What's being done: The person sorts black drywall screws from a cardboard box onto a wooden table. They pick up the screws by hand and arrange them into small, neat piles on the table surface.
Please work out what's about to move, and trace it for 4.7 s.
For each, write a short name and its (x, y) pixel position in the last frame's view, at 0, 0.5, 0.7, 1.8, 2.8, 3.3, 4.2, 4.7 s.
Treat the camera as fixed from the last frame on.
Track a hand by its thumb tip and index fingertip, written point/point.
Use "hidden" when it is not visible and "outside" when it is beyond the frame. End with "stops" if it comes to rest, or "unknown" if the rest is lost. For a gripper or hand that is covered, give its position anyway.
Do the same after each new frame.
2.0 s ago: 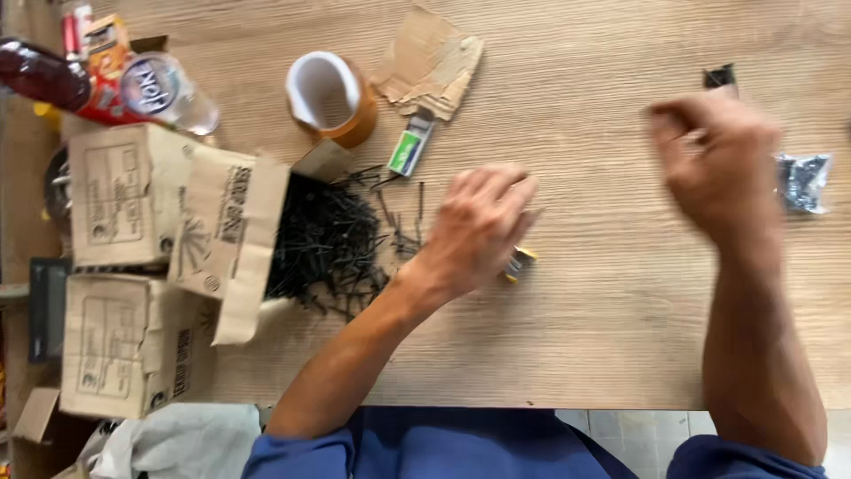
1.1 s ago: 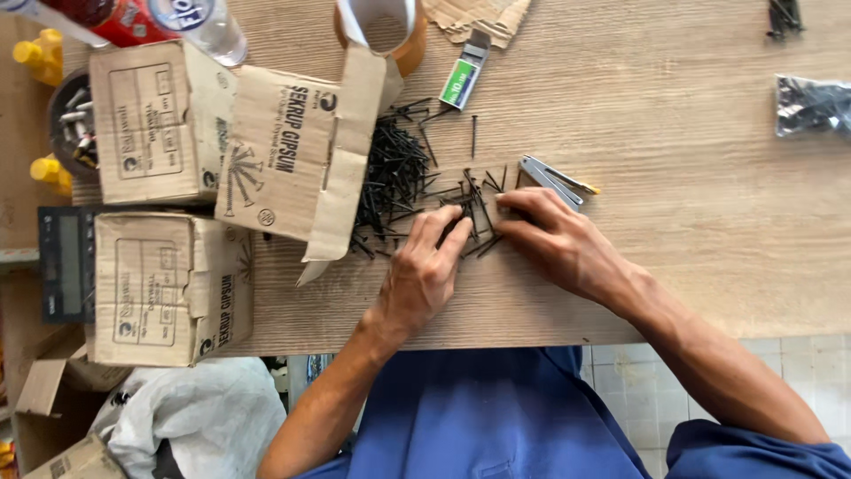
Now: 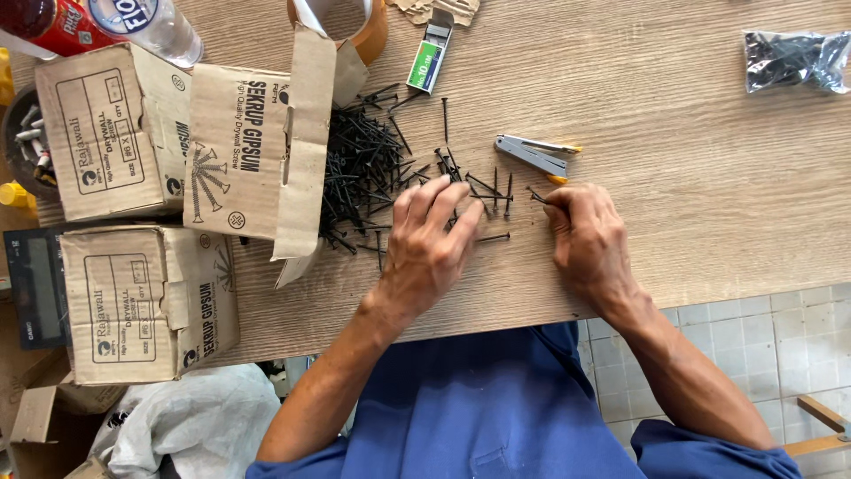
bundle of black screws: (532, 197) (515, 193) (509, 191) (527, 205) (536, 207) (525, 208) (525, 212) (600, 192)
left hand: (476, 224)/(479, 206) (471, 211)/(498, 191) (467, 215)/(489, 200) (486, 192)/(492, 196) (517, 198)/(521, 207) (497, 208)/(506, 195) (510, 207)/(524, 205) (506, 215)/(508, 206)
right hand: (547, 205)/(550, 201) (503, 202)/(524, 182) (507, 199)/(521, 181) (528, 217)/(541, 192) (549, 202)/(536, 177) (536, 225)/(542, 188) (525, 215)/(523, 201) (600, 192)/(601, 186)

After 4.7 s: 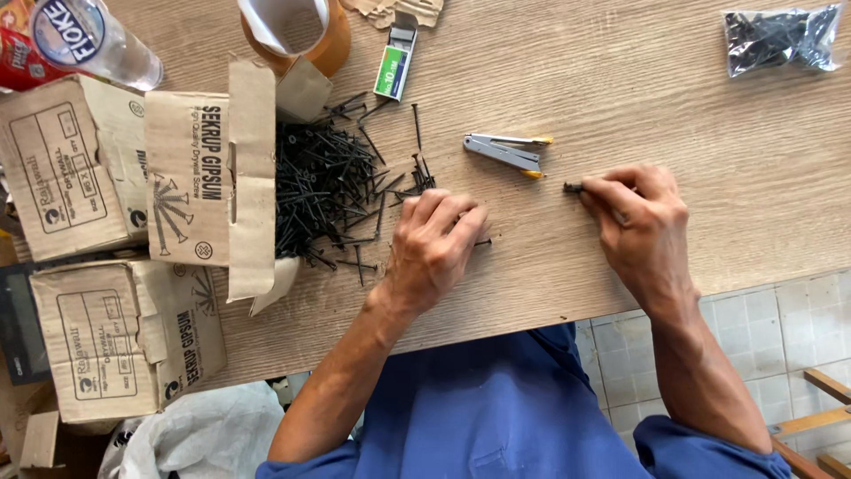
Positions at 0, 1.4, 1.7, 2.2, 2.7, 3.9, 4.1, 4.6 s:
bundle of black screws: (582, 189) (562, 187) (562, 187) (562, 187) (562, 187) (564, 204) (564, 206) (622, 93)
small bunch of black screws: hidden (488, 256) (486, 256) (473, 269) (450, 267) hidden hidden hidden
left hand: (485, 220)/(487, 211) (463, 247)/(462, 209) (467, 257)/(476, 232) (470, 281)/(465, 253) (439, 267)/(449, 266) (538, 218)/(550, 172) (540, 220)/(555, 196) (603, 99)/(595, 100)
right hand: (583, 189)/(583, 183) (505, 272)/(501, 241) (492, 275)/(489, 238) (483, 273)/(479, 261) (435, 219)/(436, 216) (562, 222)/(560, 199) (572, 216)/(564, 203) (623, 93)/(617, 94)

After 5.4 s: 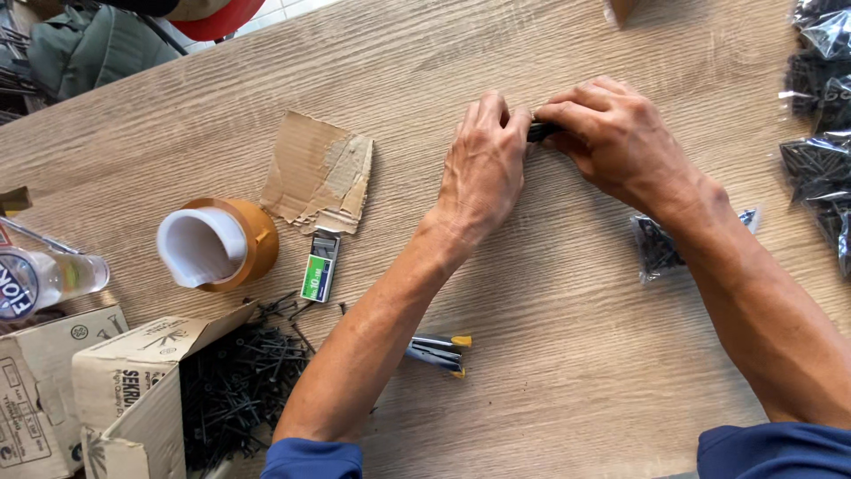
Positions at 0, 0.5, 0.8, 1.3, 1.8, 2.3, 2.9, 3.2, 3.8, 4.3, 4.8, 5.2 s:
bundle of black screws: (541, 130) (515, 139) hidden hidden hidden hidden hidden hidden hidden hidden hidden hidden
bundle of black screws: hidden hidden hidden (380, 391) (408, 388) (411, 387) (411, 401) (405, 436) (404, 456) (411, 453) (404, 466) (388, 469)
left hand: (527, 140)/(521, 116) (510, 181)/(507, 157) (353, 402)/(355, 397) (347, 427)/(350, 411) (373, 434)/(380, 423) (385, 437)/(395, 431) (381, 455)/(389, 455) outside outside outside outside outside
right hand: (544, 133)/(533, 113) (524, 174)/(515, 153) (376, 417)/(368, 399) (387, 421)/(374, 406) (423, 420)/(432, 395) (428, 404)/(436, 403) (444, 417)/(449, 409) (449, 429)/(449, 428) outside (415, 476)/(402, 467) (401, 462)/(390, 457) (358, 430)/(373, 430)

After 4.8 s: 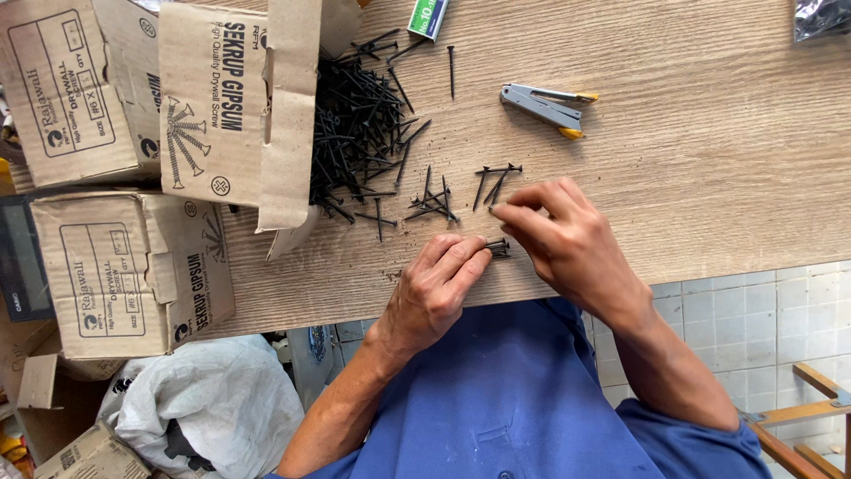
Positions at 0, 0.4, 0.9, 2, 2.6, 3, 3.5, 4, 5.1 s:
bundle of black screws: (492, 249) (474, 250) (489, 249) stops
right hand: (506, 221)/(495, 214) (448, 207)/(463, 209) (527, 187)/(535, 190) (551, 185)/(542, 171) (557, 187)/(555, 182) (561, 187)/(544, 177) (551, 197)/(553, 195) (638, 147)/(643, 147) (538, 199)/(535, 178)

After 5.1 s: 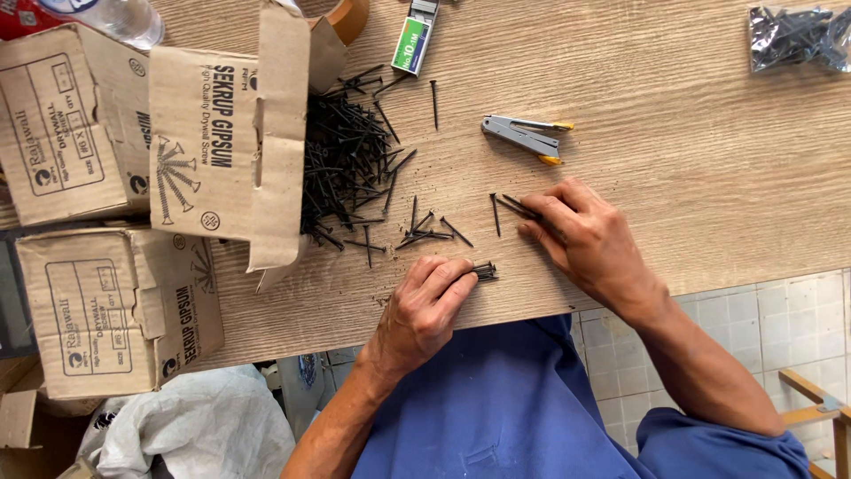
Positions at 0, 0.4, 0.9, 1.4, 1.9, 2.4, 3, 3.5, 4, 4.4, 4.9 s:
bundle of black screws: (483, 271) (481, 272) (481, 272) (479, 276) (480, 271) (485, 273) (491, 282) (491, 281) (537, 265) (637, 97) outside
left hand: (468, 283)/(477, 279) (467, 284)/(477, 280) (462, 281)/(472, 283) (460, 279)/(472, 285) (462, 281)/(471, 279) (463, 282)/(479, 279) (476, 290)/(486, 261) (481, 290)/(496, 263) (522, 275)/(542, 246) (607, 186)/(653, 117) (622, 52)/outside
right hand: (522, 221)/(519, 201) (462, 235)/(482, 203) (454, 201)/(453, 197) (412, 216)/(413, 216) (426, 191)/(434, 186) (476, 213)/(485, 186) (494, 296)/(484, 266) (502, 287)/(486, 264) (558, 271)/(533, 254) (642, 104)/(637, 79) outside

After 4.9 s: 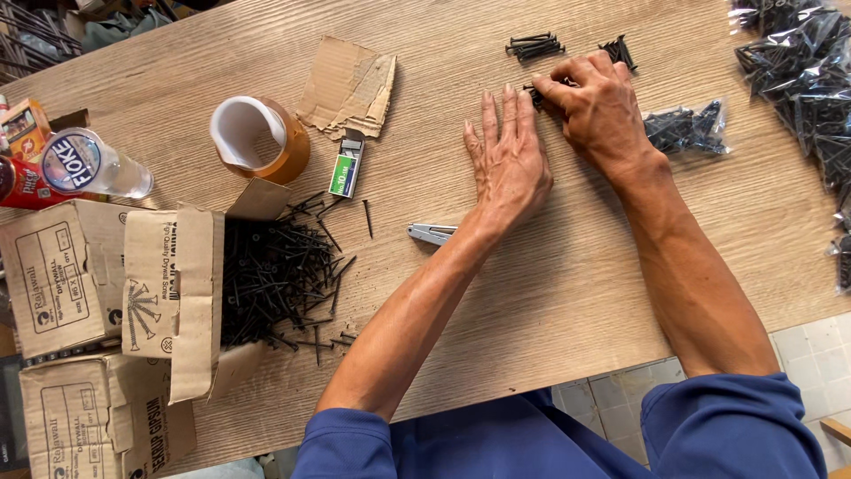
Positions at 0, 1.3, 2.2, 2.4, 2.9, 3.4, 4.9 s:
small bunch of black screws: (344, 341) (366, 351) (402, 336) (402, 335) (409, 333) (409, 333) (398, 341)
left hand: (531, 154)/(523, 93) (350, 343)/(342, 318) (388, 358)/(371, 327) (392, 352)/(375, 312) (402, 353)/(384, 304) (404, 343)/(401, 298) (321, 358)/(316, 345)
right hand: (547, 94)/(535, 80) (382, 314)/(364, 297) (420, 346)/(414, 312) (415, 342)/(408, 313) (429, 344)/(418, 318) (415, 343)/(400, 320) (400, 272)/(409, 275)

